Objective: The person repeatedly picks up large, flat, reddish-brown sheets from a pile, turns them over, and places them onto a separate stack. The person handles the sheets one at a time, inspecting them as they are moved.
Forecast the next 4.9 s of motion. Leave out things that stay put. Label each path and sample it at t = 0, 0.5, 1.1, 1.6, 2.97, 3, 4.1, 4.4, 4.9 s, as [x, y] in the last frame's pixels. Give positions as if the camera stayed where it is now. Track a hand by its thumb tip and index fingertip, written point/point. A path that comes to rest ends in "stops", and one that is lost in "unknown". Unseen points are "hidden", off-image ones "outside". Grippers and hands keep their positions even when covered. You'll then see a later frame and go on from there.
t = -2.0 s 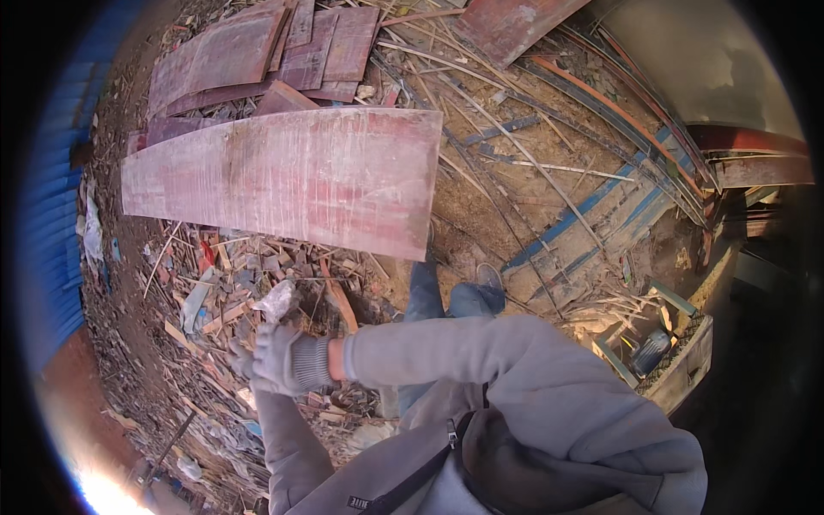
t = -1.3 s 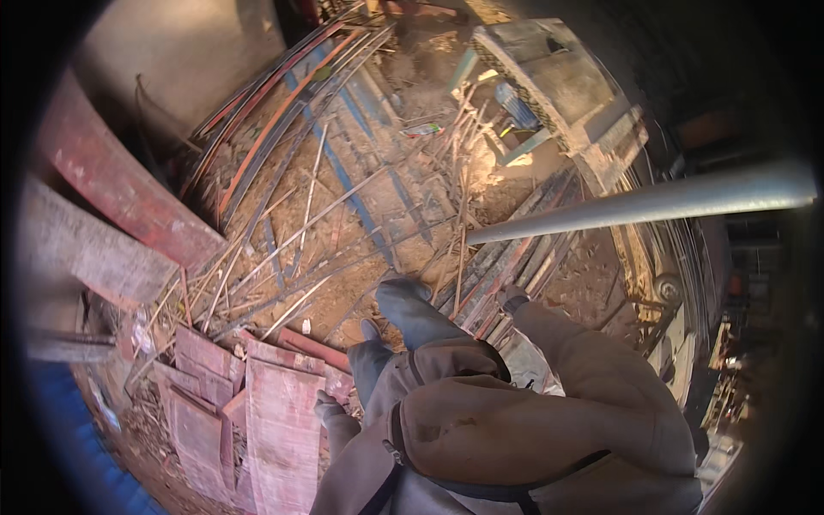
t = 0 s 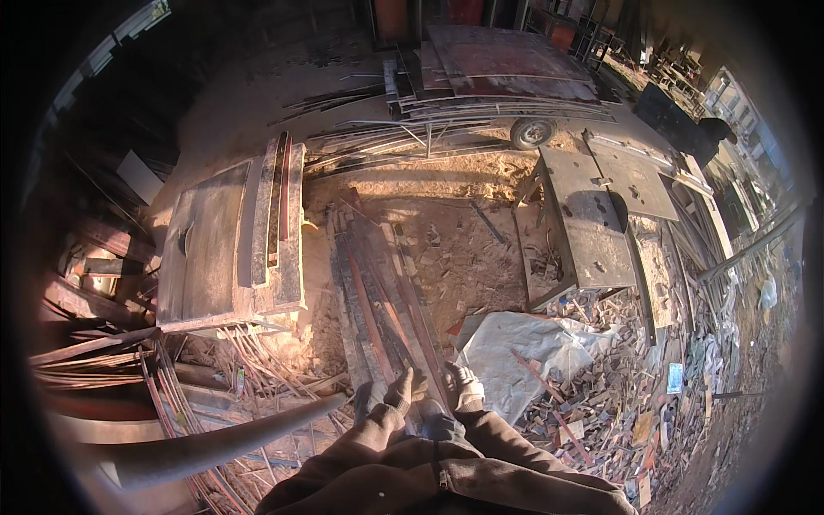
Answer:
red rectangular plywood board: [505, 61] [505, 61] [505, 61] [505, 61] [509, 57] [509, 56] [413, 36] [373, 39] [360, 64]
left hand: [408, 373]/[420, 377] [430, 242]/[444, 245] [353, 173]/[353, 183] [313, 147]/[320, 150] [442, 55]/[444, 52] [448, 57]/[450, 53] [372, 57]/[377, 67] [335, 50]/[340, 59] [316, 49]/[318, 58]
right hand: [447, 382]/[448, 369] [434, 255]/[437, 244] [471, 242]/[469, 255] [405, 141]/[402, 150] [504, 122]/[507, 133] [503, 122]/[507, 133] [361, 67]/[360, 73] [368, 65]/[372, 66] [319, 64]/[325, 70]

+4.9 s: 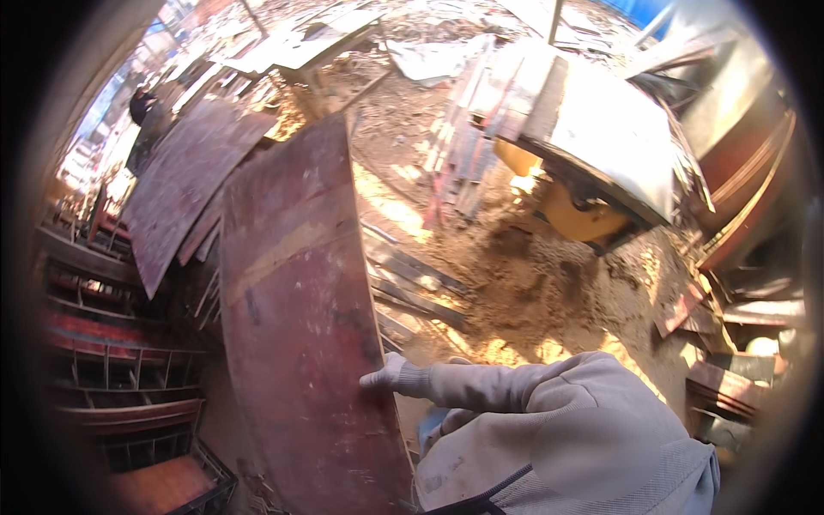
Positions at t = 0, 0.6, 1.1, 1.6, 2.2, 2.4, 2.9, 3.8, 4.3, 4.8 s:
red rectangular plywood board: [299, 315] [513, 323] [546, 260] [549, 236] [561, 198] [567, 186] [563, 169] [575, 150] [590, 124] [590, 112]
left hand: [325, 499]/[338, 487] [403, 447]/[411, 439] [437, 419]/[445, 416] [453, 397]/[453, 407] [483, 356]/[478, 371] [503, 329]/[500, 344] [533, 292]/[540, 306] [508, 217]/[519, 224] [522, 187]/[532, 201] [533, 167]/[540, 182]
right hand: [362, 381]/[362, 370] [573, 300]/[553, 303] [588, 285]/[563, 287] [595, 258]/[570, 264] [607, 223]/[584, 230] [613, 203]/[593, 210] [588, 304]/[579, 318] [606, 266]/[602, 289] [547, 206]/[563, 191] [553, 175]/[567, 162]

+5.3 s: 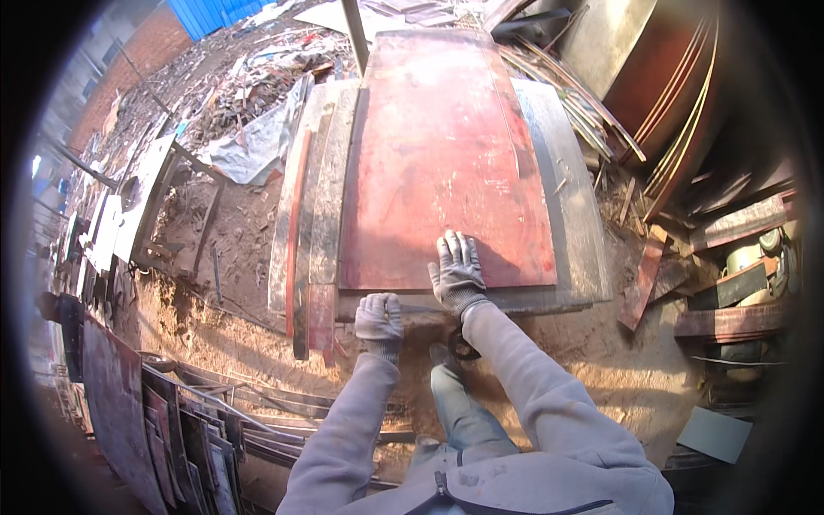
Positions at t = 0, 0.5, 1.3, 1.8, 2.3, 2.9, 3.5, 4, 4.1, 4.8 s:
red rectangular plywood board: [440, 154] [443, 129] [412, 67] [412, 67] hidden hidden hidden hidden hidden hidden
narrow red plank: hidden hidden hidden hidden [435, 246] [392, 437] [318, 460] hidden hidden hidden
left hand: [394, 301]/[391, 305] [400, 299]/[398, 302] [405, 322]/[401, 322] [416, 333]/[412, 334] [410, 351]/[425, 343] outside outside outside outside outside
right hand: [432, 270]/[444, 241] [431, 199]/[441, 178] [512, 82]/[538, 74] [520, 95]/[521, 96] [453, 380]/[455, 378] [384, 479]/[378, 481] [334, 494]/[341, 494] [382, 371]/[395, 371] [407, 382]/[423, 382] [319, 451]/[325, 449]

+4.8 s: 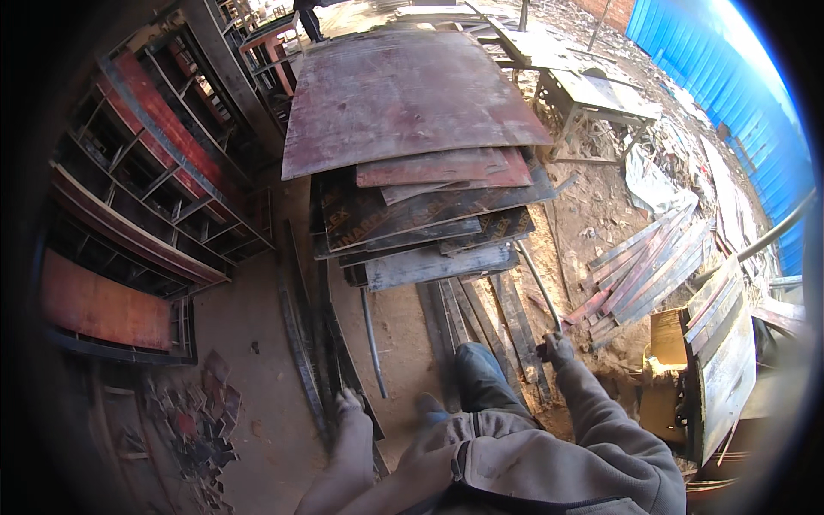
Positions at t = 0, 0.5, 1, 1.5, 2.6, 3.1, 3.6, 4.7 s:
large worn maroon plywood sheet: [406, 93] [406, 93] [414, 101] [420, 191] [430, 271] [441, 268] [522, 265] [636, 494]
left hand: [346, 384]/[352, 391] [301, 232]/[303, 241] [304, 193]/[306, 197] [279, 334]/[283, 335] [245, 321]/[225, 322] [250, 267]/[248, 278] [290, 232]/[283, 237] [579, 357]/[563, 340]
right hand: [547, 334]/[544, 337] [536, 174]/[533, 185] [549, 172]/[546, 174] [569, 313]/[560, 314] [598, 396]/[611, 400] [605, 332]/[596, 342] [661, 385]/[648, 390] outside

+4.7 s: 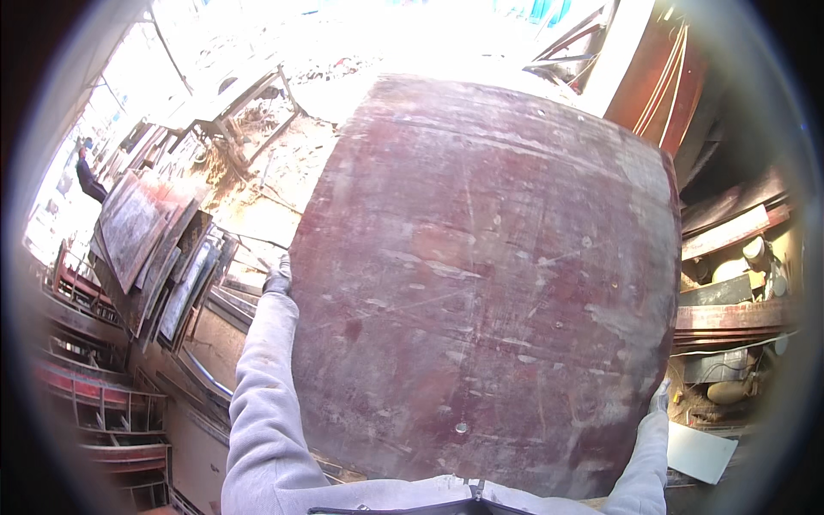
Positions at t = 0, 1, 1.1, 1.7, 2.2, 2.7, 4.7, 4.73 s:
large worn maroon plywood sheet: [483, 277] [463, 277] [462, 268] [467, 272] [454, 264] [488, 260] [452, 300] [449, 301]
left hand: [289, 258]/[279, 262] [287, 310]/[259, 302] [288, 336]/[255, 333] [318, 402]/[337, 401] [325, 383]/[342, 378] [323, 372]/[341, 366] [316, 468]/[339, 469] [314, 470]/[336, 472]
right hand: [664, 379]/[650, 387] [632, 350]/[618, 362] [631, 363]/[616, 374] [614, 423]/[596, 432] [623, 405]/[606, 416] [619, 404]/[601, 416] [611, 362]/[592, 364] [615, 357]/[598, 358]

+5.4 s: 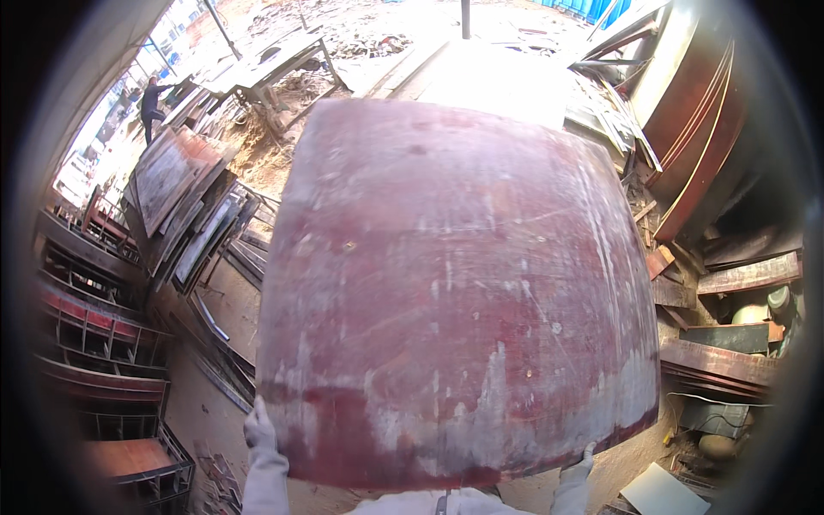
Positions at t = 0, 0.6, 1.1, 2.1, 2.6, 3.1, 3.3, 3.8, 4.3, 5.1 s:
large worn maroon plywood sheet: [457, 270] [502, 250] [485, 238] [503, 250] [479, 236] [499, 238] [480, 230] [488, 263] [491, 305] [481, 312]
left hand: [259, 397]/[266, 408] [289, 261]/[284, 283] [287, 238]/[282, 258] [298, 254]/[299, 264] [318, 330]/[340, 338] [297, 285]/[282, 299] [274, 240]/[256, 238] [294, 317]/[297, 328] [307, 444]/[315, 452] [383, 502]/[388, 506]
right hand: [595, 440]/[586, 432] [573, 442]/[565, 428] [546, 431]/[541, 419] [552, 437]/[548, 422] [536, 430]/[530, 416] [522, 424]/[518, 413] [535, 417]/[527, 402] [600, 449]/[591, 439] [643, 415]/[633, 406] [662, 334]/[651, 329]

